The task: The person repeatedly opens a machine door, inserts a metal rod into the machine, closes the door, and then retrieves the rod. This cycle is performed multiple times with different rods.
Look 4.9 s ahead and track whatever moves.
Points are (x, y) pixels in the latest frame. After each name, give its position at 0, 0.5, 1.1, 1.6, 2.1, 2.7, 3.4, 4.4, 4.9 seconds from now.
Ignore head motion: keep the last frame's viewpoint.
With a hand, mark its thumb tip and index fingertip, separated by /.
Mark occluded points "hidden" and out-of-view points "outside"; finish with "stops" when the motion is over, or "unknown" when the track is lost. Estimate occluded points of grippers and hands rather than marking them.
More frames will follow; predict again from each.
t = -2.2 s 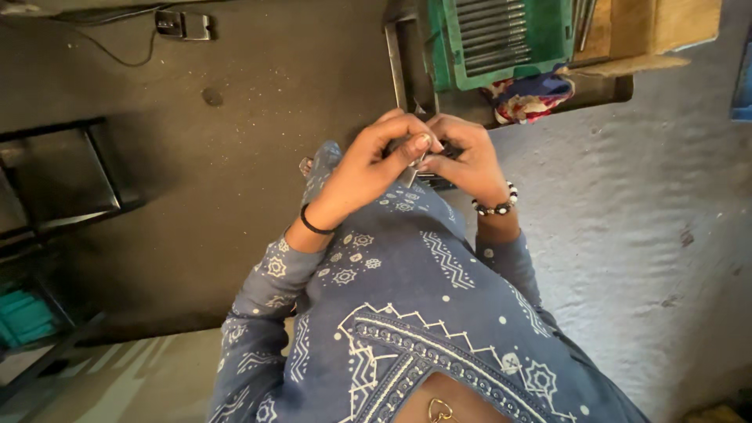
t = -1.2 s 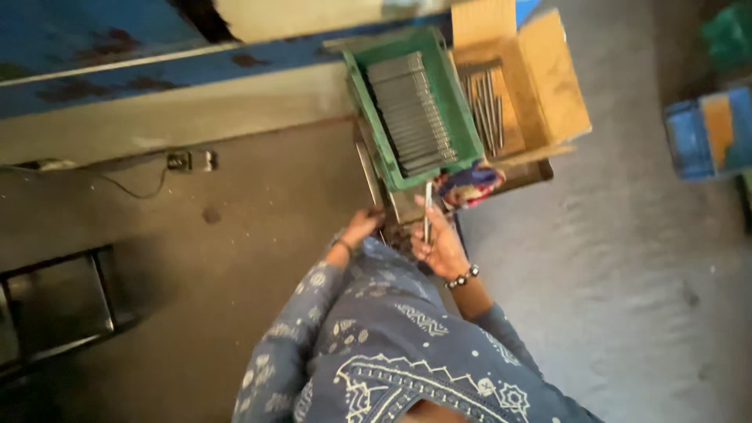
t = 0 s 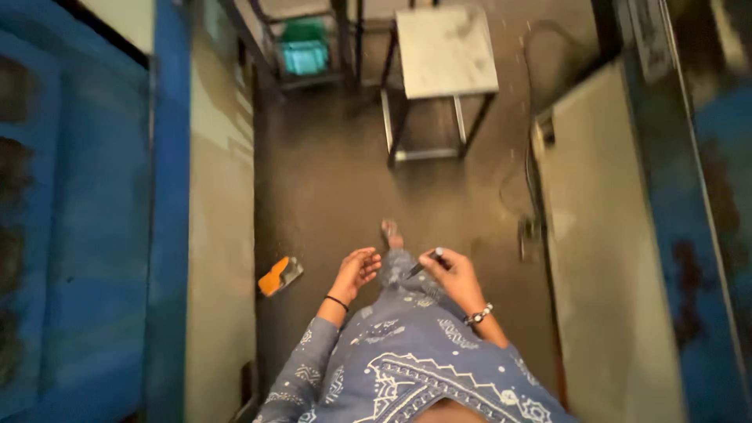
thin steel rod: (424, 263) (427, 154) (369, 93) (199, 117) (140, 231) (154, 168) (139, 202) (156, 148) (132, 173)
left hand: (371, 246)/(377, 242) (355, 169)/(358, 164) (261, 94)/(260, 88) (49, 195)/outside (79, 241)/(45, 272) (95, 167)/(70, 177) (77, 201)/(53, 217) (99, 141)/(68, 147) (68, 162)/(31, 173)
right hand: (425, 260)/(425, 260) (418, 123)/(417, 147) (346, 87)/(337, 103) (194, 143)/(137, 144) (133, 260)/(79, 273) (128, 178)/(86, 203) (116, 223)/(88, 236) (131, 162)/(89, 174) (106, 191)/(77, 204)

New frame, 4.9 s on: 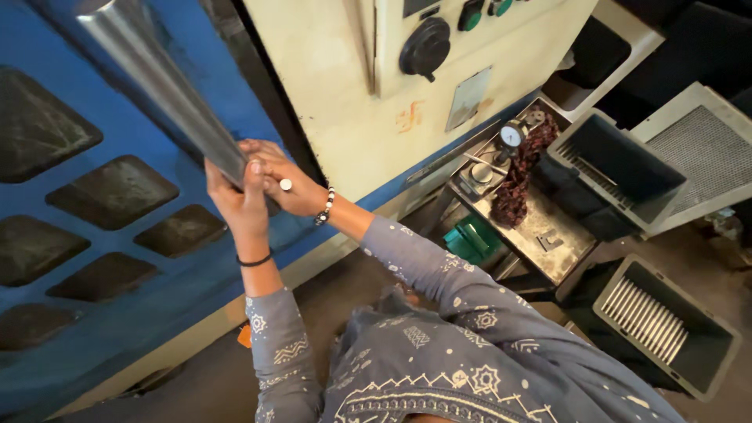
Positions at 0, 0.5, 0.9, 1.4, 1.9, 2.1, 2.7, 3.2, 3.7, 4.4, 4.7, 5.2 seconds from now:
thin steel rod: (286, 186) (267, 188) (263, 188) (266, 191) (270, 196) (272, 196) (269, 194) (266, 194) (263, 196) stops
left hand: (257, 161)/(237, 144) (233, 164)/(220, 151) (230, 164)/(218, 150) (232, 166)/(220, 153) (236, 170)/(222, 155) (238, 172)/(225, 157) (236, 170)/(224, 155) (234, 170)/(221, 155) (231, 171)/(218, 157) stops
right hand: (258, 184)/(240, 168) (237, 188)/(218, 170) (233, 188)/(214, 171) (236, 192)/(217, 174) (239, 198)/(220, 176) (242, 199)/(222, 177) (241, 197)/(219, 174) (237, 197)/(216, 174) (233, 199)/(213, 177) stops

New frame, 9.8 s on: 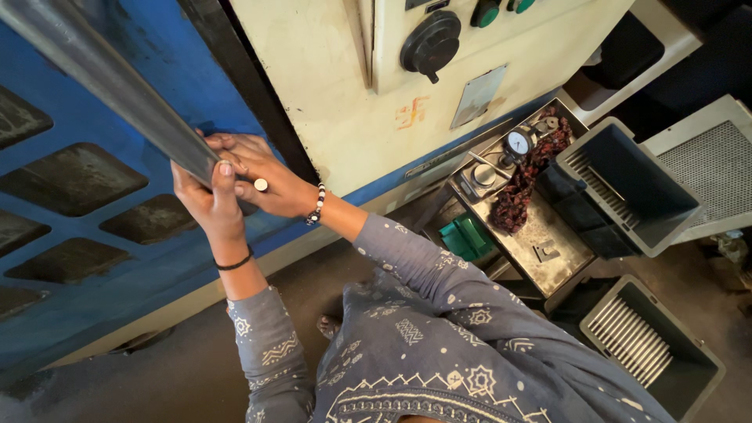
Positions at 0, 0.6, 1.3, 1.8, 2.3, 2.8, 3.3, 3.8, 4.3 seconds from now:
thin steel rod: (260, 186) (259, 188) (264, 195) (295, 207) (289, 203) (248, 222) (189, 248) (108, 244) (208, 212)
blue sliding machine door with steel handle: (73, 174) (73, 174) (73, 174) (67, 191) (50, 202) (41, 217) outside outside (32, 237)
left hand: (224, 159)/(207, 139) (221, 162)/(200, 137) (228, 169)/(212, 153) (262, 183)/(246, 171) (254, 175)/(235, 165) (206, 196)/(193, 195) (143, 226)/(131, 224) (44, 224)/(31, 225) (157, 186)/(145, 189)
right hand: (230, 191)/(204, 154) (226, 194)/(201, 153) (234, 200)/(212, 166) (270, 206)/(243, 186) (259, 193)/(230, 179) (215, 223)/(192, 201) (165, 255)/(138, 230) (77, 260)/(38, 236) (186, 216)/(155, 192)

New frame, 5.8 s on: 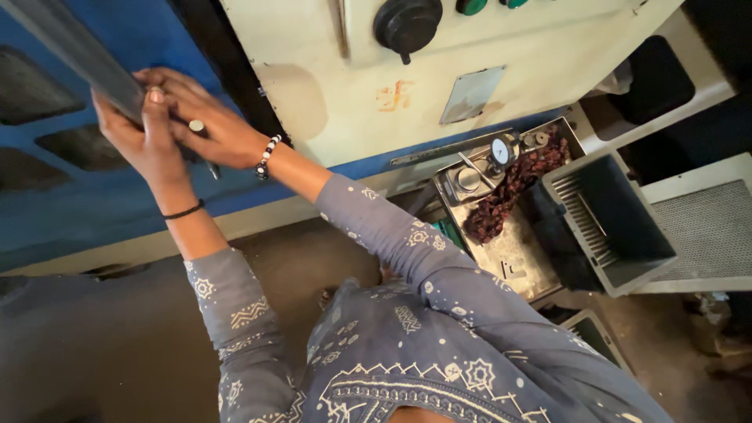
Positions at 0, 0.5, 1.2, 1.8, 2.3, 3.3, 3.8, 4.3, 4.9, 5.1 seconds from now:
thin steel rod: (204, 147) (182, 144) (215, 131) (240, 116) (258, 120) (281, 134) (264, 141) (323, 182) (344, 236) (341, 237)
blue sliding machine door with steel handle: (59, 112) (59, 112) (59, 112) (59, 112) (59, 112) (59, 112) (47, 75) (44, 94) (85, 162) (72, 168)
left hand: (154, 91)/(132, 76) (137, 105)/(122, 96) (174, 62)/(163, 62) (215, 37)/(205, 35) (236, 42)/(229, 35) (262, 58)/(254, 51) (245, 64)/(234, 59) (226, 83)/(170, 79) (171, 123)/(130, 125) (163, 135)/(123, 141)
right hand: (155, 126)/(126, 81) (133, 139)/(104, 104) (158, 98)/(134, 48) (198, 69)/(185, 23) (224, 71)/(215, 27) (263, 91)/(247, 61) (243, 102)/(226, 67) (318, 140)/(302, 143) (339, 199)/(332, 203) (330, 200)/(322, 205)

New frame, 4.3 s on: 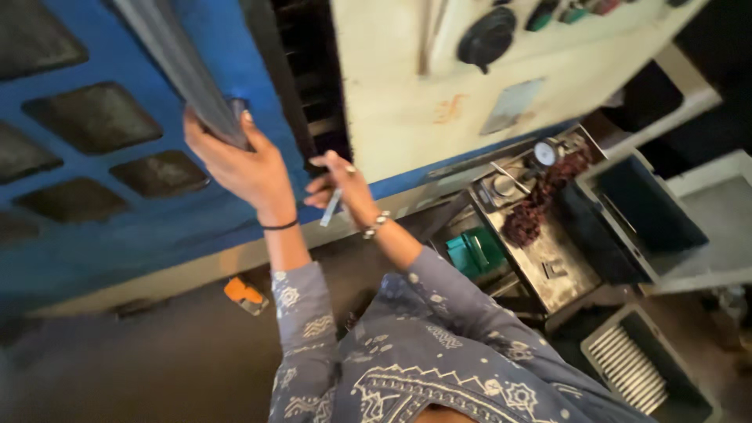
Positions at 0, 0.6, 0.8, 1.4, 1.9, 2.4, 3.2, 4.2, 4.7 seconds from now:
thin steel rod: (336, 199) (355, 251) (353, 253) (333, 228) (363, 242) (344, 242) hidden hidden hidden
blue sliding machine door with steel handle: (94, 123) (115, 190) (102, 197) (26, 170) (18, 151) (21, 184) (42, 241) stops
left hand: (245, 105)/(191, 105) (188, 148)/(149, 152) (181, 160)/(143, 167) (200, 174)/(158, 183) (213, 227)/(192, 223) (206, 265)/(198, 261) (177, 294)/(182, 296) (200, 361)/(191, 380) (191, 376)/(183, 386)
right hand: (330, 157)/(313, 161) (349, 215)/(341, 219) (340, 217)/(332, 222) (324, 194)/(312, 192) (360, 208)/(354, 217) (337, 200)/(331, 208) (201, 132)/(201, 140) (196, 175)/(193, 167) (198, 175)/(196, 162)

